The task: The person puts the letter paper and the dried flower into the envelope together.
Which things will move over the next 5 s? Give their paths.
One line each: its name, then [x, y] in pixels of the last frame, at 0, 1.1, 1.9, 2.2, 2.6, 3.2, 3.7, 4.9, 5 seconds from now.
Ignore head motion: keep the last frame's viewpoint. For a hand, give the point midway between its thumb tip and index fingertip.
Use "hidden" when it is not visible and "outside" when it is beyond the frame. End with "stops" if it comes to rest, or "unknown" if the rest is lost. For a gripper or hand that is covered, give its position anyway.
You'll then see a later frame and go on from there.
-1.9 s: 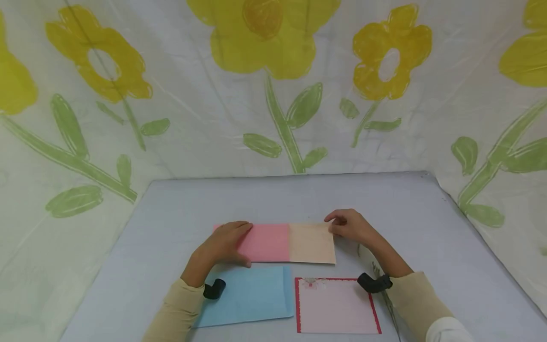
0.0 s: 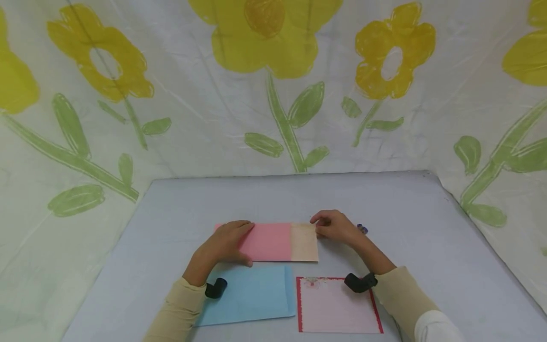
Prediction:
beige letter paper: [304, 242] [299, 242] [297, 242] [296, 243] [294, 243] [294, 242] [293, 244] hidden hidden
small purple dried flower: [362, 230] [362, 230] [362, 230] [362, 230] [362, 230] [362, 230] [362, 230] [354, 232] [348, 232]
right hand: [310, 227] [301, 228] [298, 226] [296, 226] [293, 226] [292, 224] [290, 225] [351, 220] [345, 218]

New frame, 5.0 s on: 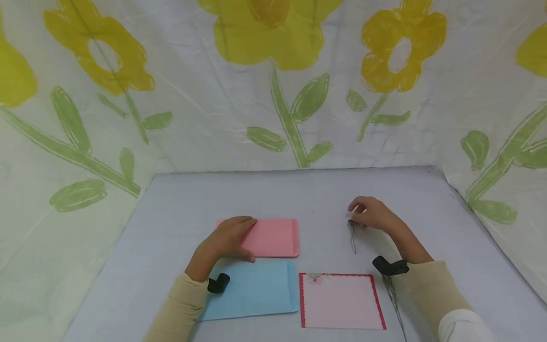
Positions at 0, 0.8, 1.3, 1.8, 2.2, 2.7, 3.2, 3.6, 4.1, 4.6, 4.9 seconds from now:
small purple dried flower: [351, 229] [319, 219] [314, 222] [308, 225] [303, 227] [299, 229] [296, 230] [295, 232] hidden hidden hidden
right hand: [349, 215] [325, 216] [320, 220] [312, 225] [306, 226] [301, 226] [293, 226] [289, 226] [288, 226] [318, 241] [346, 272]

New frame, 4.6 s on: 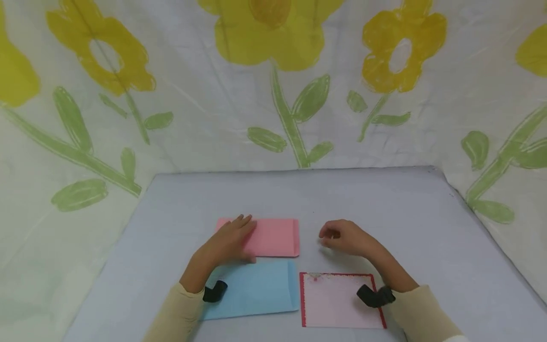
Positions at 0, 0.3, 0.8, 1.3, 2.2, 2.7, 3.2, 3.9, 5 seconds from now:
red-bordered letter paper: [341, 300] [341, 300] [344, 299] [341, 282] [332, 294] [331, 294] [325, 291] [318, 291] [315, 292]
left hand: [251, 240] [251, 274] [250, 295] stops
right hand: [318, 241] [346, 272] [353, 290] [361, 267] [345, 275] [341, 274] [341, 270] [342, 268] [336, 272]

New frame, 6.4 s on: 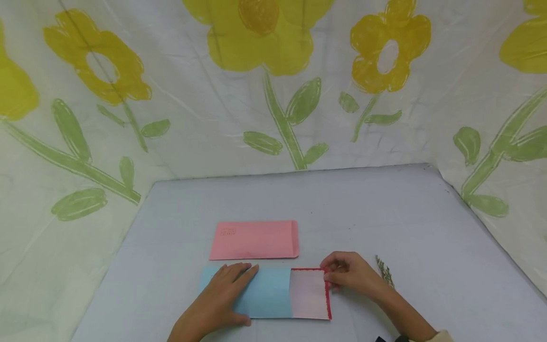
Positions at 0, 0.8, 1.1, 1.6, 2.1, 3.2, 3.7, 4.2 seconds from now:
red-bordered letter paper: [308, 293] [305, 292] [304, 292] [302, 292] [299, 292] [295, 293] [295, 285] hidden
right hand: [320, 274] [316, 274] [313, 272] [308, 267] [304, 276] [296, 282] [290, 290] [310, 273]

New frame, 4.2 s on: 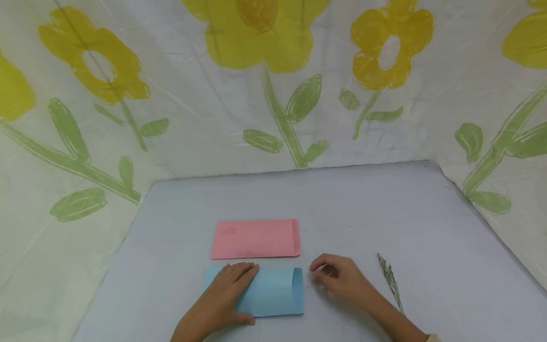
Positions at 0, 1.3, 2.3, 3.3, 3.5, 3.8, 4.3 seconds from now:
long green dried flower sprig: [392, 284] [339, 274] [312, 281] [304, 283] [302, 283] [300, 283] hidden
right hand: [312, 272] [360, 258] [329, 278] [314, 280] [313, 279] [308, 279] unknown

